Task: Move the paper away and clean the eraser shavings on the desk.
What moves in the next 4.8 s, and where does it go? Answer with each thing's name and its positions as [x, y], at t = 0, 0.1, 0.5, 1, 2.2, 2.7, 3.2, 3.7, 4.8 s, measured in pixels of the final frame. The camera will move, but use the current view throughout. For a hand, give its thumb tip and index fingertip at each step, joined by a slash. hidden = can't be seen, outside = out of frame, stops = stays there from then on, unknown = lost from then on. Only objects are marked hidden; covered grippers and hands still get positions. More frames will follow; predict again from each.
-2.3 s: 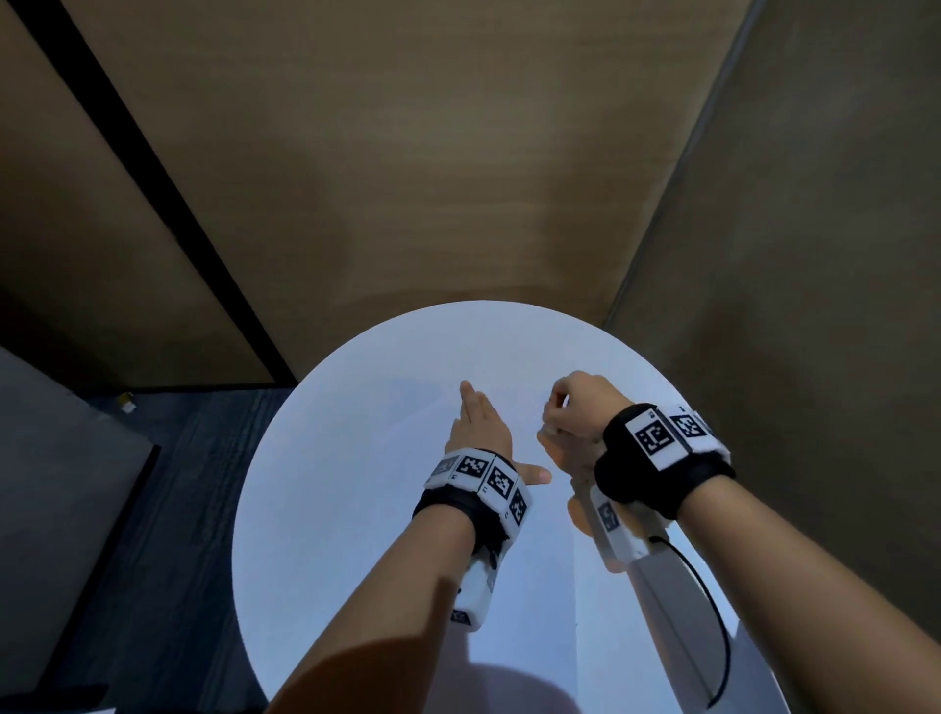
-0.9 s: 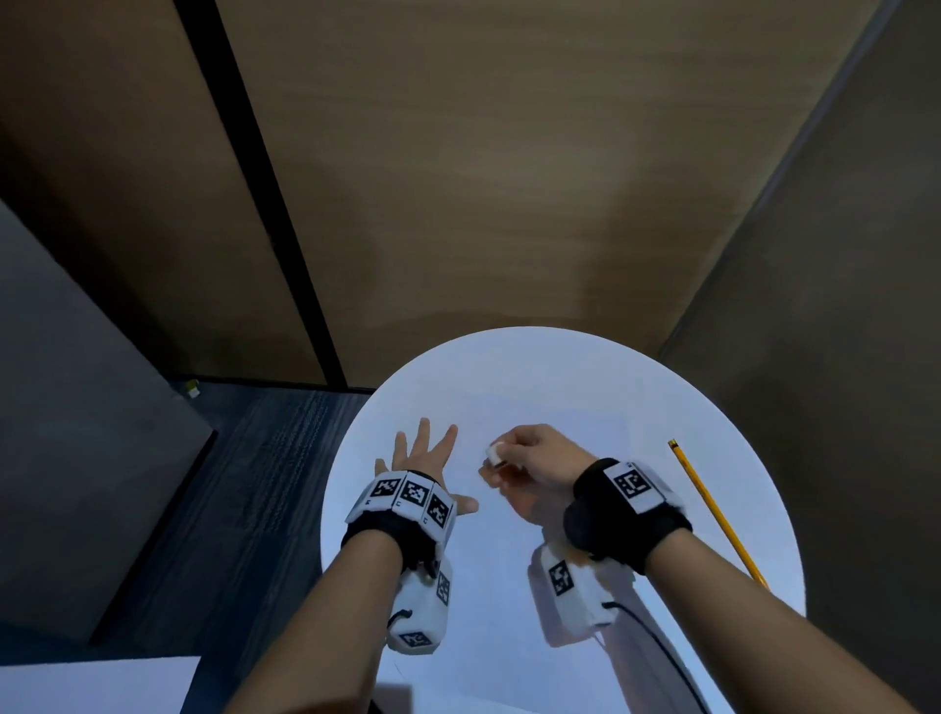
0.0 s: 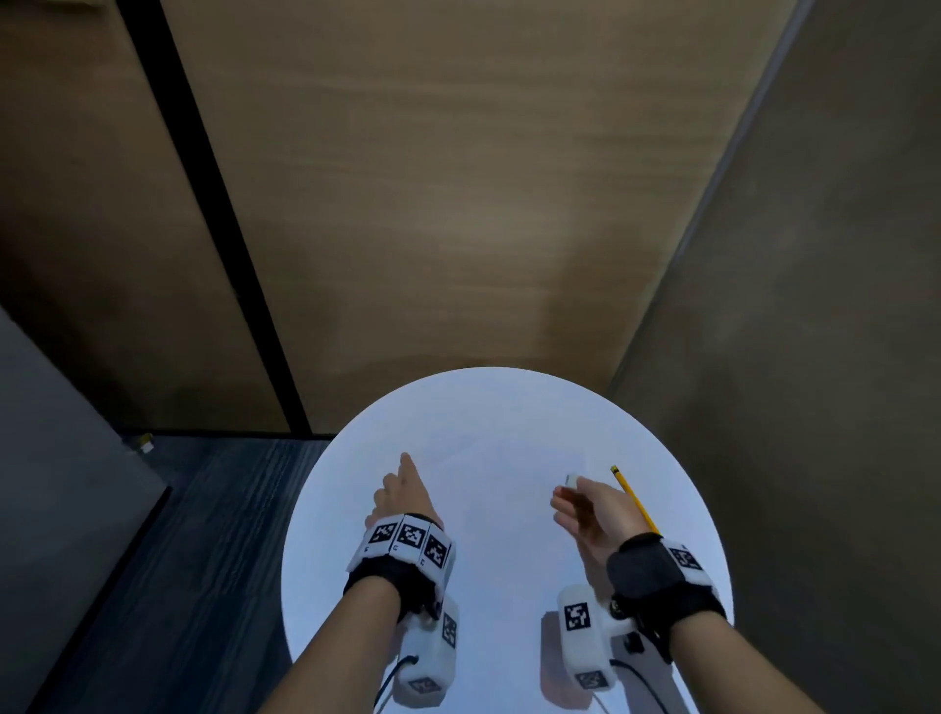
white sheet of paper: [497, 545] [497, 545] [502, 522] [509, 497] [544, 471] [561, 497] [540, 412] [540, 392] [487, 404]
small white eraser: [570, 480] [569, 483] [577, 482] [549, 461] hidden hidden hidden hidden hidden
left hand: [430, 520]/[397, 455] [431, 518]/[399, 476] [415, 505]/[393, 481] [440, 452]/[460, 449] [396, 378]/[416, 368] [525, 368]/[529, 345] [483, 270]/[497, 273] [426, 240]/[428, 231] [409, 395]/[406, 376]
right hand: [575, 482]/[562, 487] [569, 492]/[574, 490] [575, 484]/[566, 483] [541, 460]/[535, 461] [618, 348]/[735, 260] [533, 371]/[547, 350] [591, 417]/[636, 433] [569, 419]/[575, 422] [537, 461]/[542, 465]

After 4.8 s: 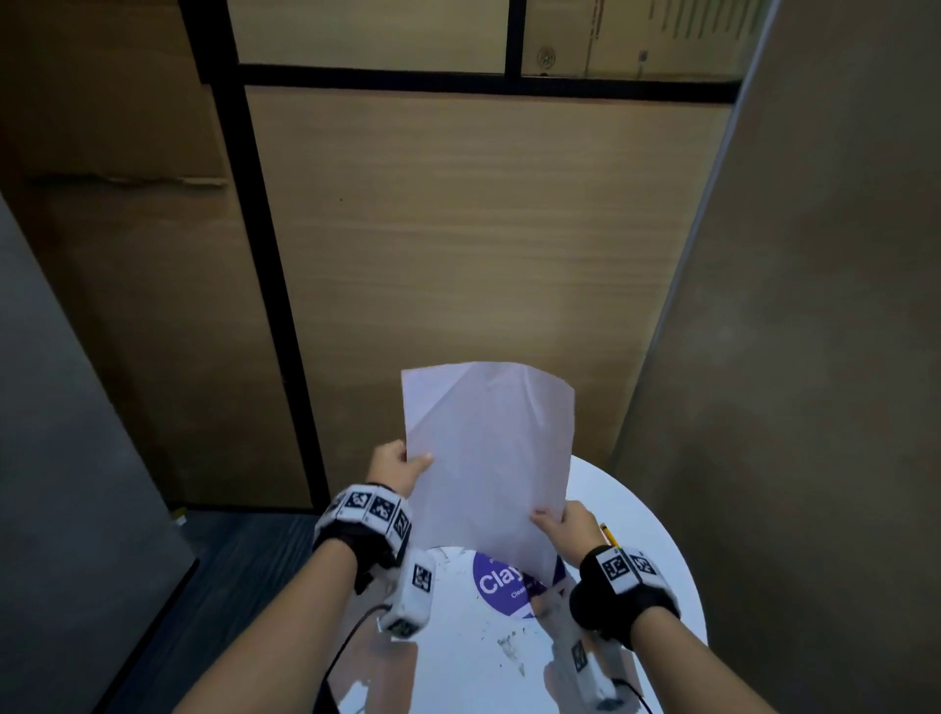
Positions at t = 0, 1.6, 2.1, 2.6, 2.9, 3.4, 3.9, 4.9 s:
white sheet of paper: [488, 459] [474, 413] [490, 469] [484, 488] [493, 479] stops
small white eraser: hidden hidden hidden hidden [516, 502] [524, 510] [533, 519] [533, 519]
left hand: [430, 455]/[428, 441] [464, 457]/[457, 453] [439, 502]/[447, 513] [432, 523]/[439, 536] [439, 509]/[452, 524] [446, 519]/[446, 522] [421, 520]/[416, 536] [451, 594]/[457, 564]
right hand: [532, 512]/[537, 518] [535, 487]/[546, 492] [579, 481]/[572, 498] [535, 486]/[529, 480] [514, 503]/[511, 498] [541, 509]/[536, 507] [453, 560]/[456, 552] [463, 619]/[455, 588]

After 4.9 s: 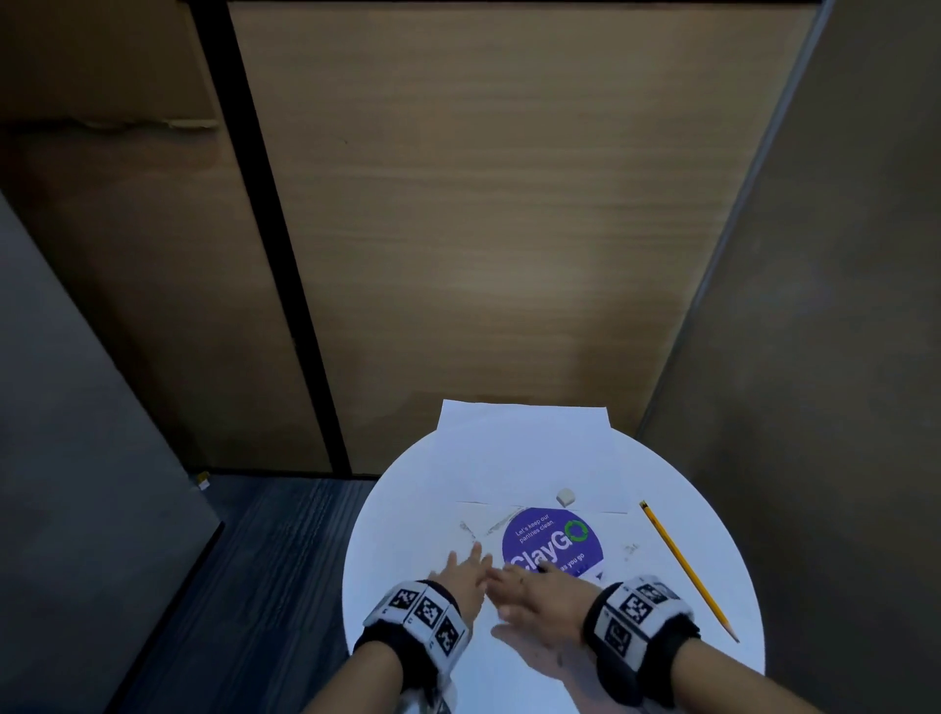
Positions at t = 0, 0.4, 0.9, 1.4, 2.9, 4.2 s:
left hand: [479, 577]/[485, 544] [445, 587]/[421, 523] [450, 625]/[414, 537] [432, 599]/[417, 539] [449, 619]/[417, 540] [432, 606]/[417, 538]
right hand: [494, 608]/[483, 572] [493, 651]/[483, 582] [499, 617]/[484, 569] [495, 597]/[469, 569] [470, 553]/[450, 514] [506, 622]/[483, 583]

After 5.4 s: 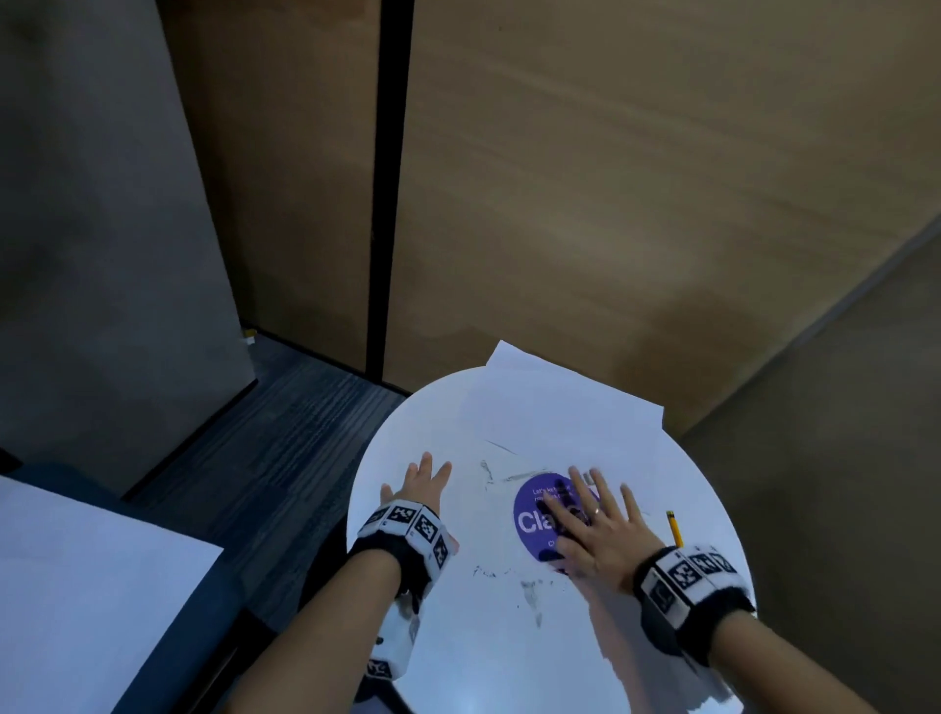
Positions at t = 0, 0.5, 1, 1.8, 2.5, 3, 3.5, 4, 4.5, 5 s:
right hand: [551, 528]/[551, 477] [527, 552]/[530, 495] [513, 604]/[508, 556] [544, 603]/[553, 548] [598, 568]/[593, 504] [579, 571]/[586, 584] [571, 581]/[588, 527] [579, 623]/[583, 582] [611, 621]/[608, 568] [606, 612]/[584, 560]

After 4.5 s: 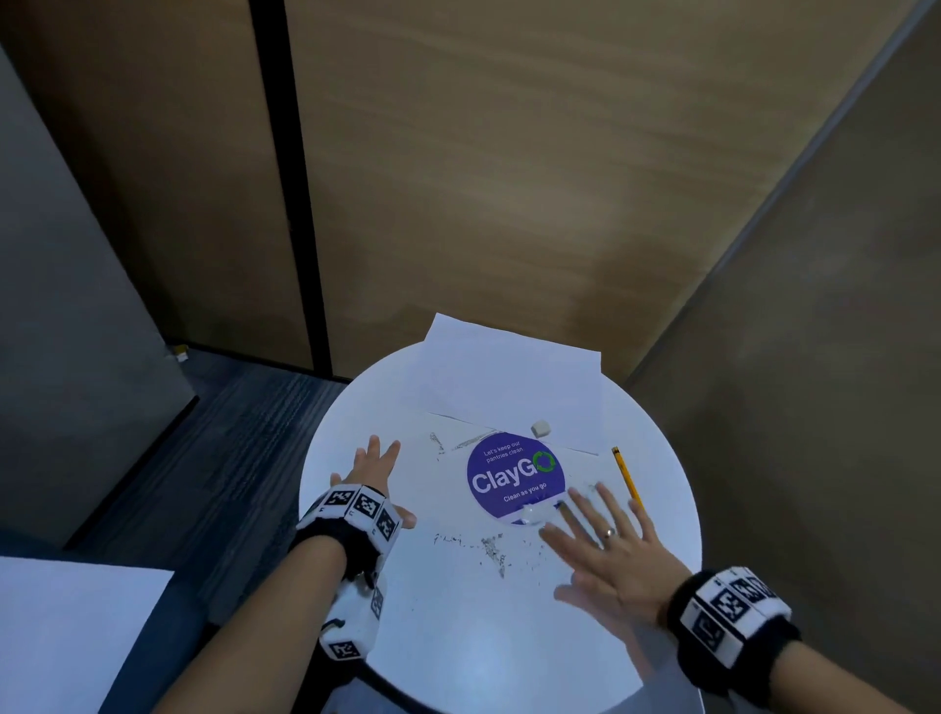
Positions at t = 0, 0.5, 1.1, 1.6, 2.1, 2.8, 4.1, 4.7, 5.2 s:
left hand: [408, 525]/[394, 441] [409, 527]/[394, 441] [408, 526]/[393, 440] [409, 526]/[392, 440] [410, 527]/[393, 441] [406, 523]/[392, 441] [433, 535]/[404, 449] [424, 584]/[412, 466] [424, 582]/[421, 469]
right hand: [569, 557]/[564, 510] [561, 550]/[539, 507] [531, 532]/[528, 493] [532, 465]/[533, 426] [547, 507]/[560, 461] [507, 534]/[501, 482] [577, 589]/[565, 517] [609, 612]/[629, 554] [656, 528]/[660, 530]

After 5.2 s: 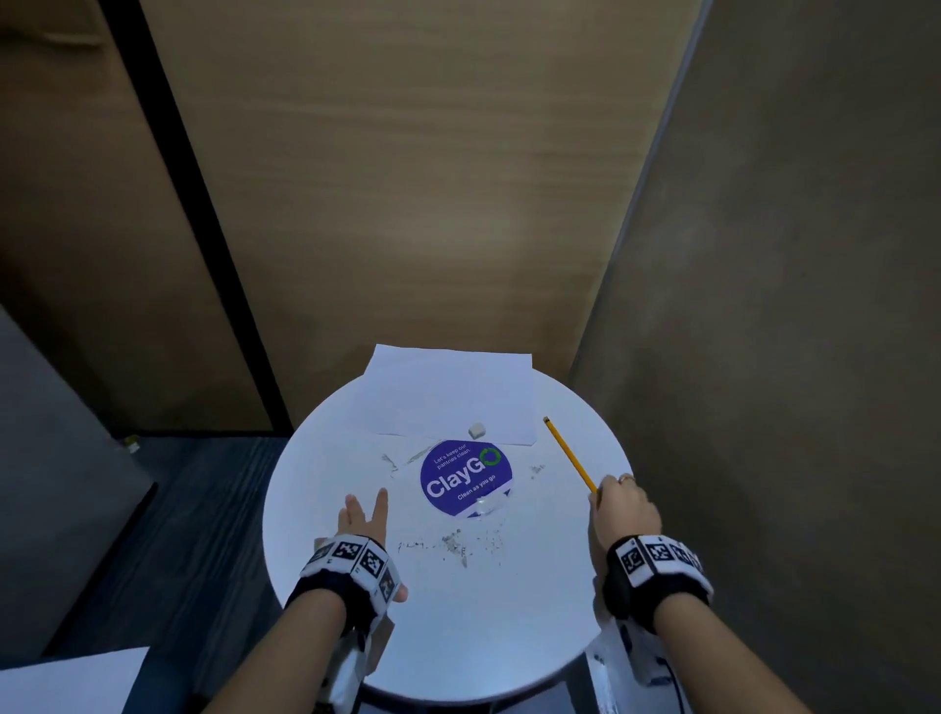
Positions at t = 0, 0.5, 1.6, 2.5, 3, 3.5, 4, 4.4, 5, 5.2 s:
yellow pencil: [573, 459] [471, 452] [458, 439] stops
right hand: [594, 490]/[600, 491] [521, 448]/[519, 440] [525, 524]/[517, 495] [494, 579]/[479, 520] [500, 521]/[505, 475] [523, 515]/[558, 474] [537, 537]/[567, 483] [527, 528]/[537, 532] [548, 472]/[575, 439] [512, 563]/[501, 510]

